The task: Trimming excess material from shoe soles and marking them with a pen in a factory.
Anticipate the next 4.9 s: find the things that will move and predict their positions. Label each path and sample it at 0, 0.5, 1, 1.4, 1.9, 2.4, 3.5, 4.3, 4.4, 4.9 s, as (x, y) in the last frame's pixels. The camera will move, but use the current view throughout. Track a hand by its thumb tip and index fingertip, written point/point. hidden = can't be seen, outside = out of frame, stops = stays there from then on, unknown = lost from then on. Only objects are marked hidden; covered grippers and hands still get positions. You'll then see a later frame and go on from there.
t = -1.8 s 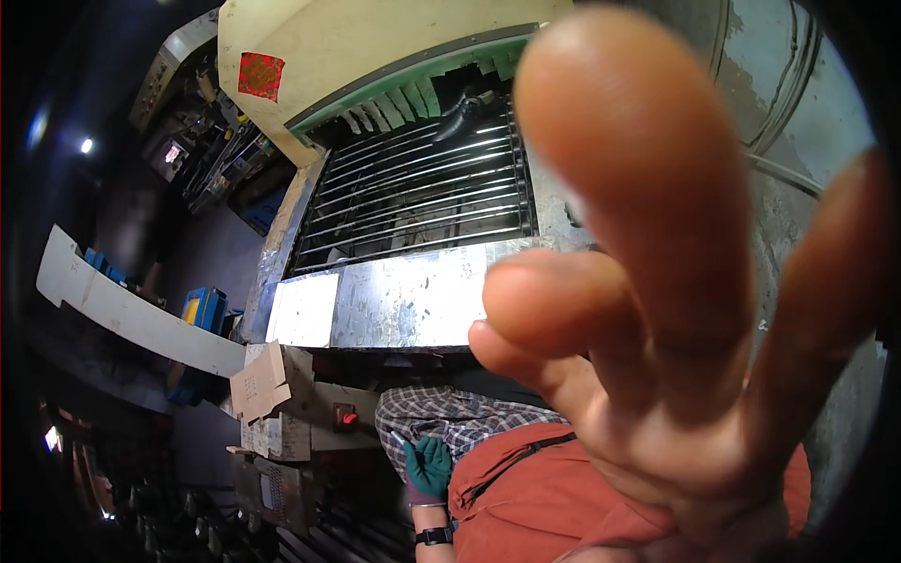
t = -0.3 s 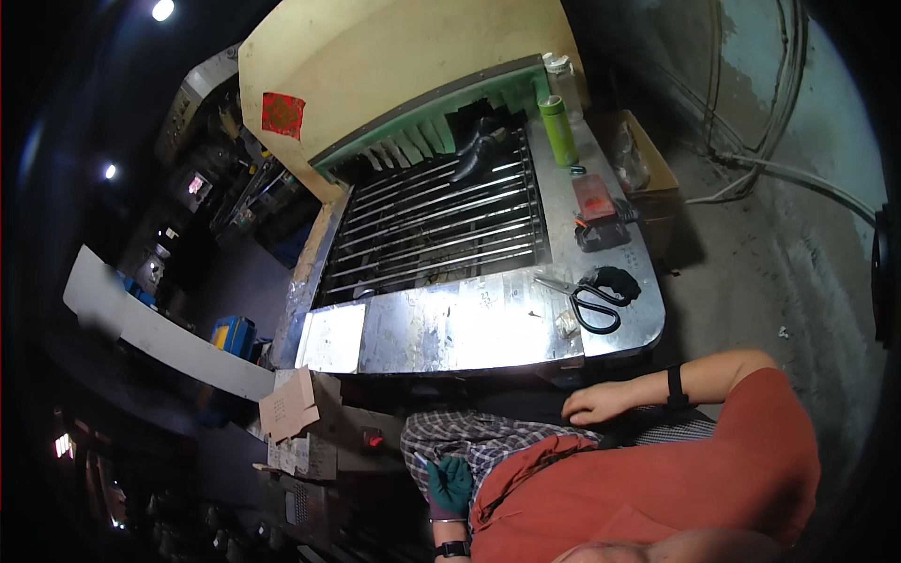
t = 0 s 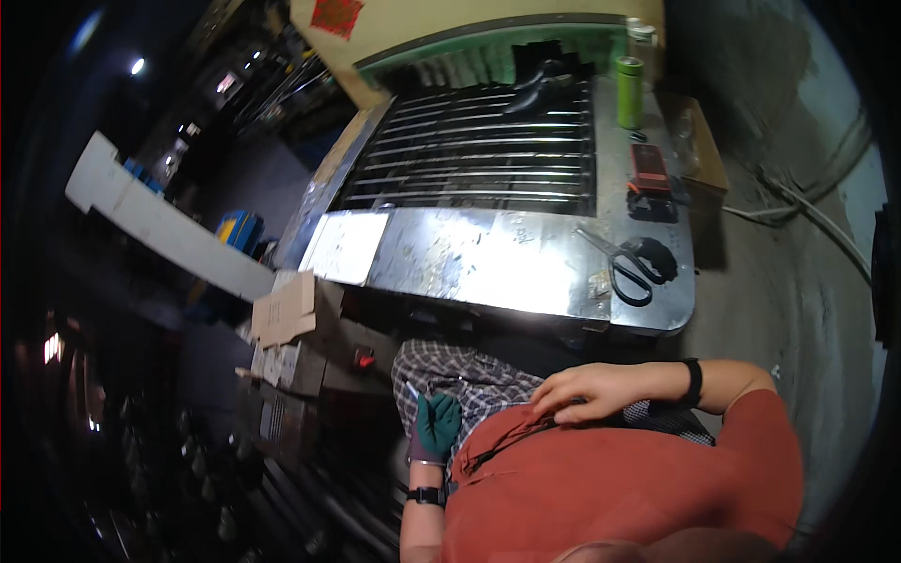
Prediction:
silver marker pen: (414, 391) (415, 394) (412, 394) (413, 393) (417, 399) (412, 393) (413, 298) (454, 286) (474, 270) (594, 236)
left hand: (419, 399)/(441, 396) (422, 401)/(444, 397) (415, 403)/(437, 398) (419, 402)/(440, 399) (423, 402)/(442, 398) (418, 400)/(440, 394) (430, 318)/(430, 326) (470, 314)/(462, 323) (485, 307)/(465, 311) (561, 277)/(541, 287)
right hand: (561, 423)/(538, 416) (603, 497)/(580, 516) (624, 518)/(606, 540) (644, 522)/(620, 544) (630, 506)/(615, 530) (546, 423)/(535, 420) (393, 548)/(394, 533) (344, 527)/(332, 530) (339, 521)/(317, 543) (462, 495)/(361, 552)

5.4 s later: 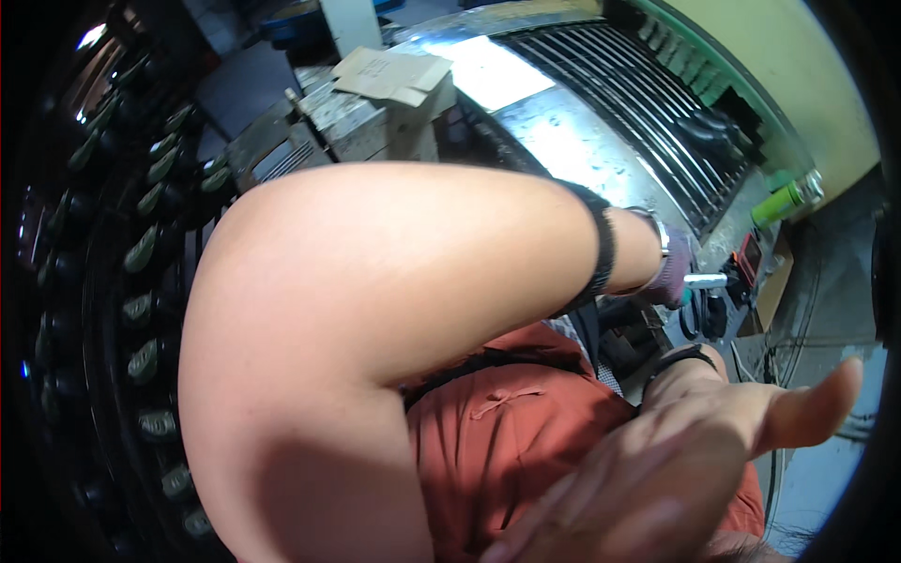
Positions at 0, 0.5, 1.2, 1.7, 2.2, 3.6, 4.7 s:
silver marker pen: (707, 280) (703, 292) (661, 312) (625, 276) (585, 240) (677, 306) (630, 281)
black shoe with white sole: (705, 138) (705, 138) (705, 138) (705, 138) (705, 138) (705, 138) (535, 205)
left hand: (656, 309)/(635, 292) (653, 321)/(647, 301) (641, 333)/(618, 316) (585, 259)/(581, 278) (570, 287)/(560, 280) (686, 167)/(687, 122) (481, 202)/(532, 234)
right hand: (819, 338)/(686, 217) (758, 469)/(584, 446) outside/(589, 541) (622, 246)/(574, 217) (583, 269)/(575, 228) (654, 322)/(666, 302) (621, 291)/(610, 262)

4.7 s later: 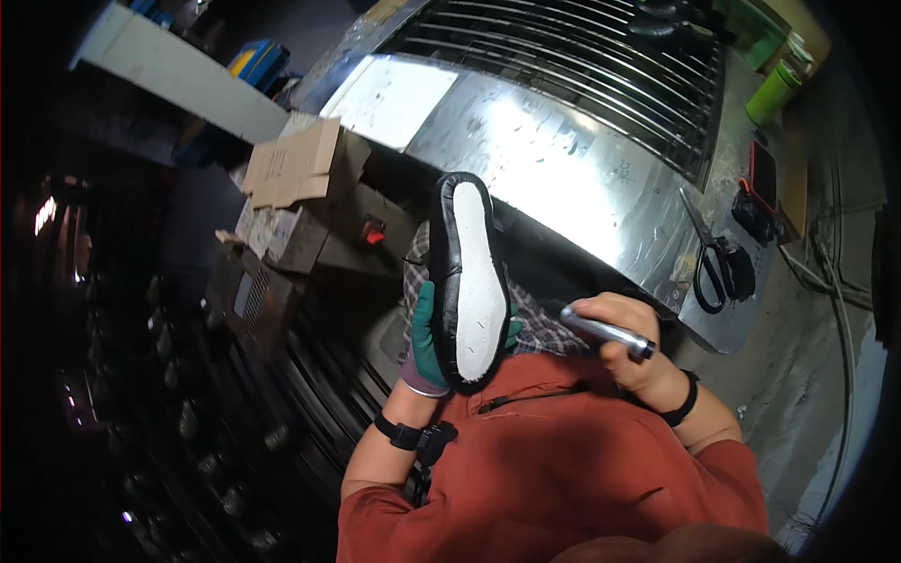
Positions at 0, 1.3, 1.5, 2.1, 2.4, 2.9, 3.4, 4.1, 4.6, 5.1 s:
silver marker pen: (605, 331) (581, 367) (563, 367) (589, 364) (733, 271) (642, 308) (605, 332) (588, 343) (587, 347) (579, 343)
large black-handled scissors: (712, 256) (712, 256) (712, 256) (712, 256) (704, 252) (608, 306) (575, 344) (561, 357) stops
black shoe with white sole: (467, 281) (490, 320) (487, 322) (498, 320) (489, 321) (490, 326) (487, 332) (490, 334) stops
left hand: (422, 284)/(496, 279) (445, 315)/(520, 316) (442, 317)/(508, 315) (452, 318)/(523, 321) (443, 317)/(515, 321) (450, 314)/(521, 316) (455, 317)/(516, 319) (466, 320)/(510, 316) (463, 317)/(508, 309) (472, 317)/(521, 316)
right hand: (592, 354)/(577, 310) (568, 374)/(565, 350) (545, 375)/(543, 351) (569, 366)/(567, 347) (717, 268)/(728, 252) (641, 333)/(625, 300) (613, 359)/(584, 341) (587, 373)/(567, 349) (601, 376)/(565, 362) (581, 376)/(558, 354)

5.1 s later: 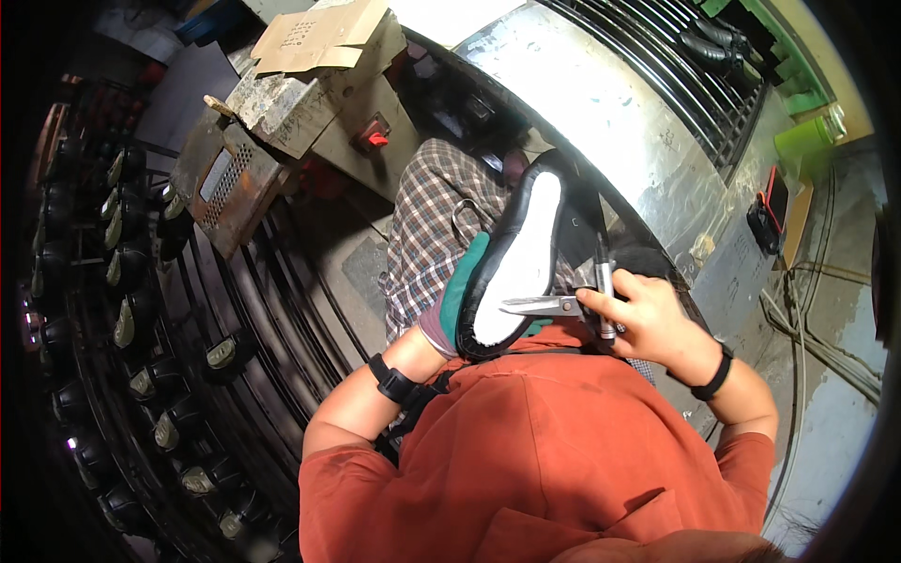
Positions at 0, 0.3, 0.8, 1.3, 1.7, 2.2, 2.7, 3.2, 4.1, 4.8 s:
silver marker pen: (604, 289) (612, 244) (541, 236) (488, 230) (545, 230) (530, 229) (568, 213) (663, 200) (713, 262) (721, 256)
large black-handled scissors: (577, 304) (596, 223) (506, 228) (446, 224) (507, 218) (491, 222) (535, 206) (638, 181) (717, 236) (721, 237)
black shoe with white sole: (515, 260) (488, 239) (470, 277) (361, 286) (215, 299) (185, 233) stops
black shoe with white sole: (714, 53) (714, 53) (714, 53) (714, 53) (714, 53) (714, 53) (714, 53) (714, 53) (733, 78) (703, 61)
black shoe on green last: (228, 353) (228, 353) (228, 353) (228, 353) (228, 353) (223, 345) (216, 319) (189, 260) stops
left hand: (491, 236)/(543, 248) (464, 239)/(512, 239) (446, 270)/(444, 239) (348, 290)/(372, 274) (207, 284)/(211, 309) (204, 319)/(208, 335) (210, 292)/(219, 342) (249, 243)/(227, 253) (705, 100)/(704, 45) (680, 82)/(660, 72)
right hand: (596, 326)/(582, 295) (594, 264)/(595, 225) (518, 248)/(512, 220) (463, 251)/(457, 216) (524, 242)/(524, 216) (509, 248)/(508, 218) (547, 233)/(551, 201) (642, 220)/(655, 189) (690, 275)/(707, 252) (701, 265)/(717, 244)

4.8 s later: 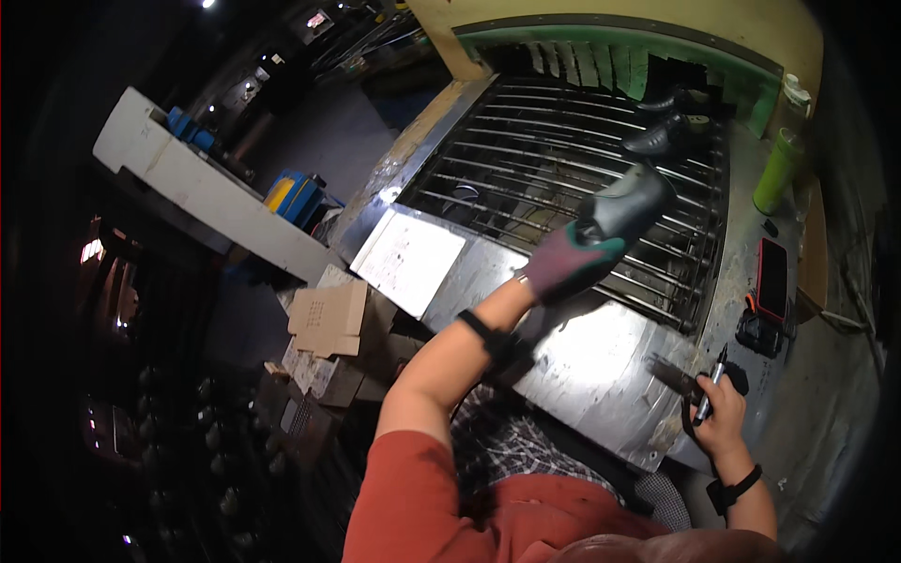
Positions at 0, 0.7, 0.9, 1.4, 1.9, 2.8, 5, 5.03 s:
silver marker pen: (711, 387) (537, 493) (525, 498) (545, 474) (554, 468) (533, 488) (715, 357) (718, 358)
large black-handled scissors: (690, 387) (517, 482) (508, 487) (518, 483) (533, 482) (512, 491) (697, 363) (699, 365)
black shoe with white sole: (619, 214) (447, 469) (448, 474) (440, 477) (444, 486) (439, 486) hidden hidden
left hand: (607, 253)/(597, 241) (435, 450)/(475, 437) (442, 456)/(479, 447) (437, 457)/(470, 447) (454, 465)/(490, 459) (450, 466)/(480, 455) (428, 374)/(410, 339) (456, 348)/(433, 307)
right hand: (692, 405)/(702, 380) (529, 513)/(515, 482) (519, 517)/(507, 488) (548, 498)/(526, 479) (567, 490)/(536, 477) (534, 501)/(515, 486) (701, 380)/(704, 353) (706, 380)/(709, 354)

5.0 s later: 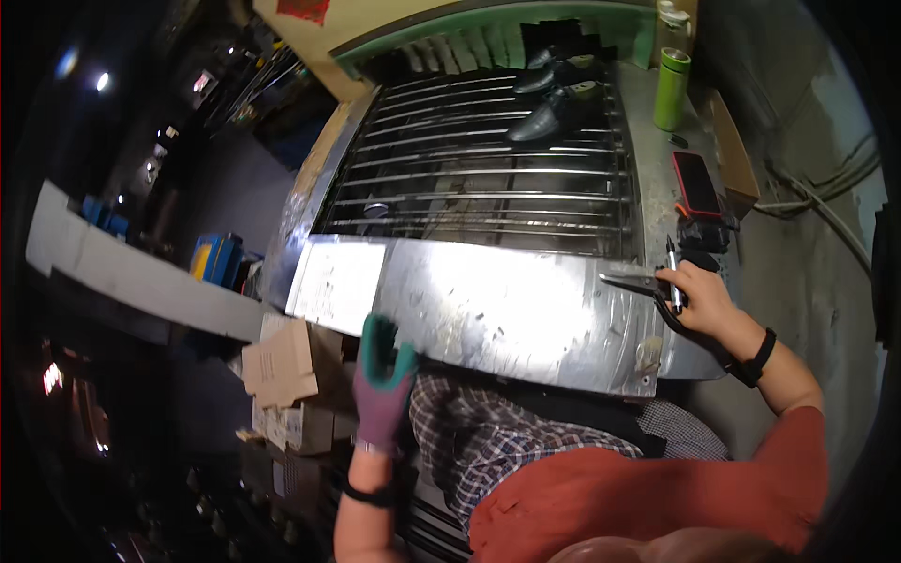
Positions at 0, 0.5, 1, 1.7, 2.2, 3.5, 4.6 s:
silver marker pen: (673, 276) (684, 297) (691, 283) (518, 463) (510, 470) (526, 452) (516, 449)
large black-handled scissors: (656, 289) (664, 306) (676, 294) (496, 464) (490, 472) (517, 471) (497, 452)
black shoe with white sole: (555, 115) (555, 115) (539, 197) (457, 472) (451, 476) (451, 479) (468, 482)
left hand: (411, 351)/(377, 319) (558, 153)/(522, 98) (525, 217)/(512, 214) (427, 475)/(468, 451) (433, 477)/(462, 457) (428, 473)/(459, 442) (459, 487)/(453, 467)
right hand: (670, 300)/(663, 275) (674, 329)/(670, 295) (682, 311)/(678, 283) (514, 482)/(494, 463) (506, 488)/(488, 472) (555, 464)/(515, 469) (505, 469)/(492, 447)

